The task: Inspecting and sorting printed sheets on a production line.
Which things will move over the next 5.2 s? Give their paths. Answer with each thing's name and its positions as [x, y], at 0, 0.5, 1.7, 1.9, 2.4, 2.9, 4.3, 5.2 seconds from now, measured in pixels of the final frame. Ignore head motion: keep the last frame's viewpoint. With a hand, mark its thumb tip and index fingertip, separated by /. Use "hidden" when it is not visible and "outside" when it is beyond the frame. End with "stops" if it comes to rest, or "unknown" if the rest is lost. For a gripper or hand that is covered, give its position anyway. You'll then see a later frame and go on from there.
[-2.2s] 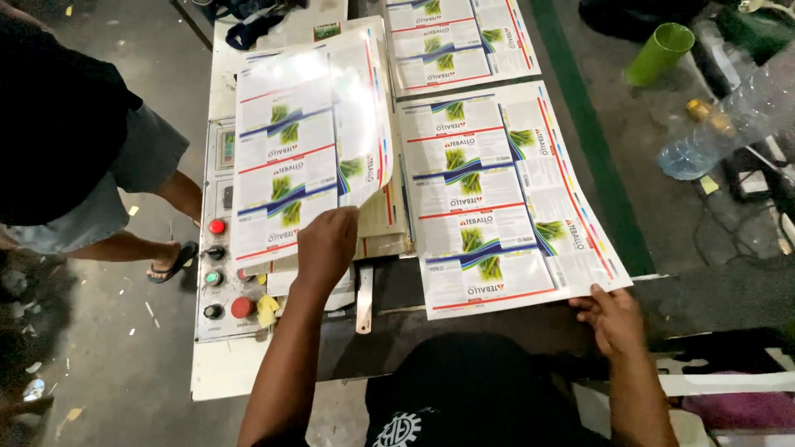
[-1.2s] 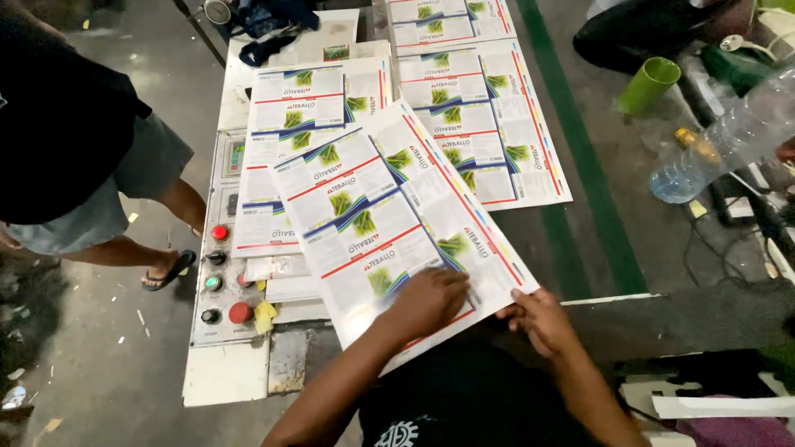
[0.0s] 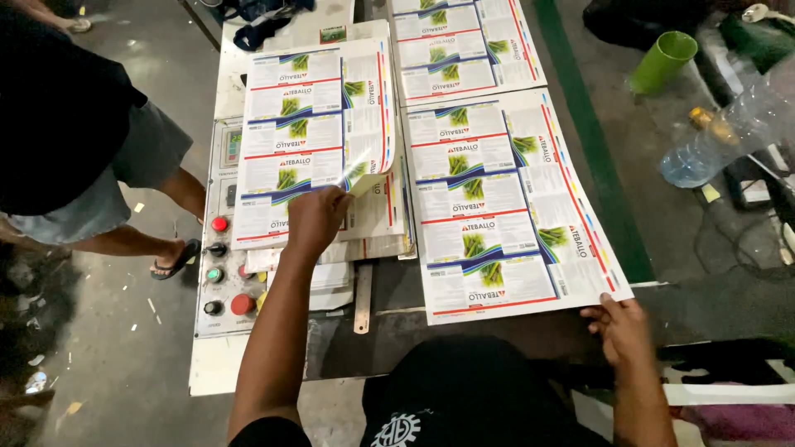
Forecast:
printed label sheet: [509, 202] outside outside outside outside outside hidden hidden
printed label sheet: [316, 139] [311, 141] [362, 187] [391, 203] [510, 194] [505, 148] outside outside
printed label sheet: hidden hidden [283, 122] [283, 122] [283, 122] [320, 134] [498, 198] [571, 145]
left hand: [350, 197]/[343, 199] [327, 194]/[328, 189] [449, 267]/[449, 260] [450, 278]/[448, 266] [378, 250]/[364, 225] [357, 232]/[360, 225] [389, 254]/[365, 219] [358, 239]/[362, 237]
right hand: [603, 296]/[601, 288] [577, 271]/[591, 260] [454, 248]/[439, 251] [499, 258]/[489, 254] [599, 273]/[594, 267] [569, 230]/[567, 223] [591, 292]/[587, 285] [576, 252]/[580, 240]

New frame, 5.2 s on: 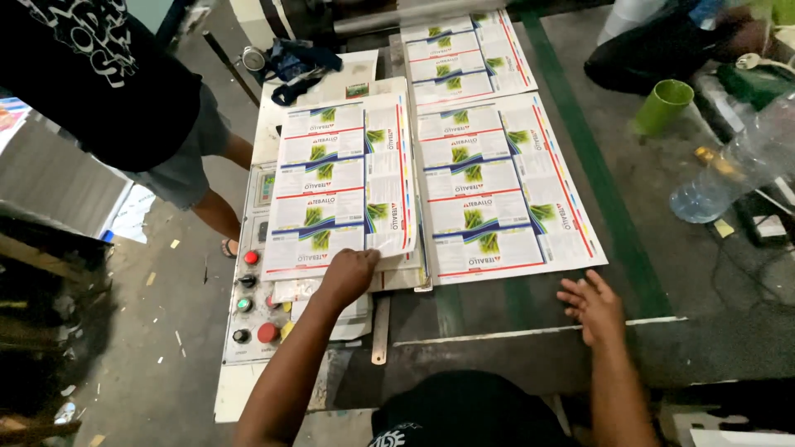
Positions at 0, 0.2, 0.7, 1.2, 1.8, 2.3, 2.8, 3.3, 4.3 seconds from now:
printed label sheet: [342, 181] [339, 179] [380, 200] [451, 234] [532, 228] [516, 177] [503, 40] stops
printed label sheet: hidden hidden hidden [345, 176] [345, 176] [344, 177] [359, 188] [460, 222] [528, 196]
left hand: [371, 265]/[374, 264] [361, 251]/[362, 248] [413, 261]/[424, 250] [470, 309]/[468, 292] [371, 264]/[378, 254] [371, 255]/[362, 256] [392, 252]/[393, 248] [430, 283]/[429, 275] [367, 254]/[365, 253]
right hand: [581, 281]/[586, 270] [578, 295]/[580, 283] [498, 300]/[492, 285] [531, 307]/[528, 311] [621, 317]/[616, 319] [577, 260]/[572, 257] [513, 288]/[509, 280] [525, 297]/[519, 291] [580, 278]/[578, 273]

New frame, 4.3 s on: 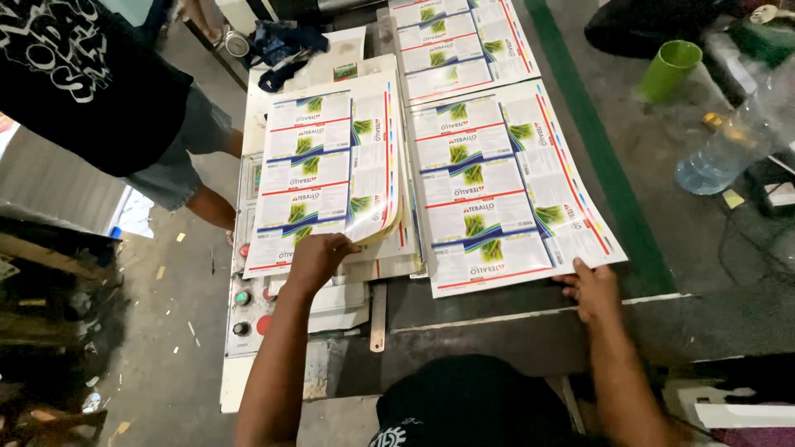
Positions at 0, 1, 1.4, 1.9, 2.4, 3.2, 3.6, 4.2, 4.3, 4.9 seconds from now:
printed label sheet: [509, 184] [459, 93] [459, 93] [459, 93] [459, 93] [459, 93] [459, 93] hidden hidden hidden
printed label sheet: [325, 171] [427, 231] [518, 230] [523, 229] [509, 184] [474, 54] stops
printed label sheet: hidden [323, 198] [323, 198] [332, 179] [327, 176] [393, 245] [501, 228] [525, 223] [520, 213] [450, 27]
left hand: [353, 248]/[351, 248] [423, 288]/[420, 278] [372, 288]/[366, 264] [353, 251]/[347, 253] [302, 229]/[302, 228] [464, 320]/[461, 303] [391, 296]/[382, 259] [357, 263]/[352, 264] [356, 264]/[351, 263] [306, 235]/[304, 243]
right hand: [576, 259]/[575, 254] [517, 285]/[516, 277] [611, 296]/[612, 283] [608, 311]/[612, 298] [576, 247]/[576, 241] [491, 296]/[483, 296] [581, 298]/[579, 290] [593, 312]/[591, 303] [586, 297]/[584, 291] [578, 289]/[588, 275]

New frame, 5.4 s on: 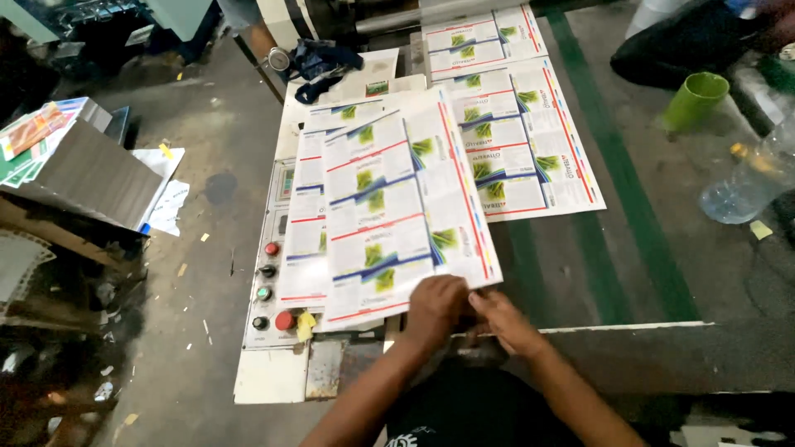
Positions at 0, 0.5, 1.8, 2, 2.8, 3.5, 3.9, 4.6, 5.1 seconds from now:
printed label sheet: [404, 211] [495, 240] [514, 171] [514, 171] [514, 171] [514, 171] [514, 171] [514, 171] hidden
printed label sheet: [317, 211] [317, 211] [340, 209] [330, 208] [509, 230] [536, 227] [447, 46] stops
printed label sheet: hidden hidden [375, 236] [375, 236] [375, 236] [371, 204] [359, 218] [458, 241] [563, 244]
left hand: [468, 303]/[463, 287] [409, 294]/[403, 270] [330, 245]/[330, 253] [340, 243]/[338, 244] [417, 308]/[409, 282] [371, 270]/[368, 268] [377, 279]/[374, 274] [422, 282]/[425, 273] [397, 270]/[394, 258]
right hand: [474, 301]/[464, 294] [588, 311]/[586, 301] [592, 297]/[621, 281] [547, 303]/[549, 286] [596, 316]/[592, 307] [618, 318]/[614, 310] [604, 290]/[612, 279] [570, 312]/[570, 304] [665, 346]/[666, 336]

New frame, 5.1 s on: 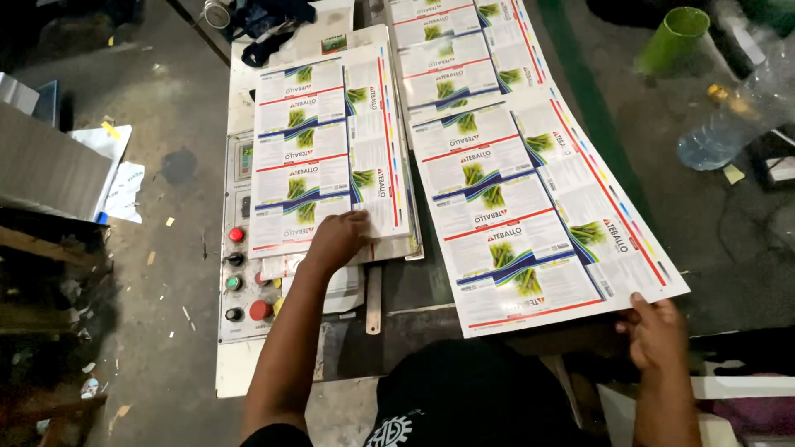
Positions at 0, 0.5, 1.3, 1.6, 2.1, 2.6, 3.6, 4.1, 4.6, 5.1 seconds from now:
printed label sheet: [537, 209] [519, 193] [442, 141] [442, 141] [442, 141] [442, 141] [442, 141] [442, 141] hidden hidden
printed label sheet: [328, 149] [310, 147] [261, 184] [327, 203] [407, 232] [521, 228] [420, 27] stops
printed label sheet: hidden hidden [148, 263] [148, 263] [148, 263] [148, 263] [278, 208] [374, 242] [500, 219] [506, 210]
left hand: [369, 242]/[365, 230] [333, 205]/[330, 206] [331, 204]/[331, 202] [443, 269]/[439, 259] [390, 256]/[388, 246] [374, 261]/[375, 246] [361, 260]/[358, 251] [430, 280]/[425, 268] [361, 239]/[353, 226] [335, 221]/[334, 218]
right hand: [635, 295]/[635, 285] [603, 287]/[601, 279] [528, 261]/[524, 248] [464, 261]/[453, 252] [543, 259]/[542, 244] [636, 278]/[636, 262] [549, 240]/[550, 230] [506, 277]/[499, 274] [607, 280]/[604, 273] [600, 289]/[597, 281]

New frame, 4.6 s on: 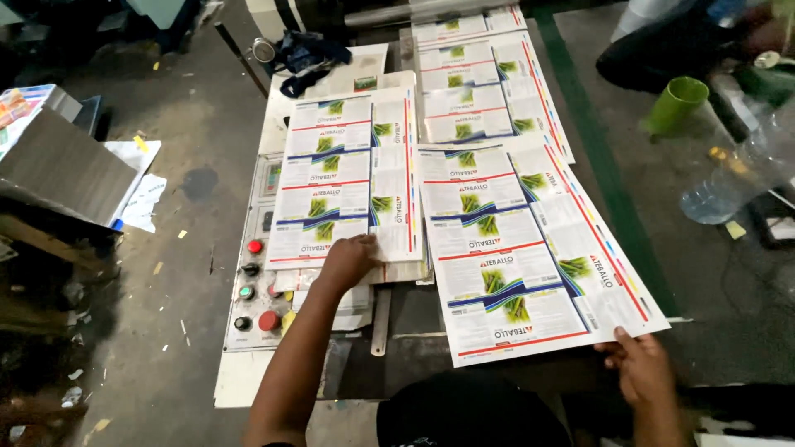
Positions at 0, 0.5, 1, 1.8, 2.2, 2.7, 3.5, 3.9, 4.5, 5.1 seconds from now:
printed label sheet: [528, 246] [539, 232] [514, 105] [514, 105] [514, 105] [514, 105] [514, 105] [514, 105] [514, 105] hidden
printed label sheet: [345, 176] [350, 177] [363, 218] [494, 234] [543, 247] [535, 239] [514, 153] stops
printed label sheet: hidden hidden [352, 174] [352, 174] [352, 174] [351, 180] [348, 189] [413, 244] [539, 240] [529, 241]
printed label sheet: hidden hidden hidden hidden hidden hidden [403, 241] [403, 241] [349, 217] [332, 190]
left hand: [380, 265]/[374, 252] [362, 242]/[361, 240] [395, 286]/[396, 279] [402, 266]/[396, 246] [383, 257]/[378, 253] [363, 243]/[363, 243] [370, 244]/[366, 242] [476, 331]/[473, 316] [405, 304]/[392, 267] [364, 252]/[366, 249]
right hand: [618, 330]/[615, 324] [611, 338]/[608, 331] [582, 298]/[582, 290] [577, 325]/[571, 320] [627, 345]/[623, 336] [613, 346]/[610, 338] [535, 315]/[530, 302] [485, 318]/[477, 314] [606, 310]/[606, 289] [573, 282]/[569, 267]

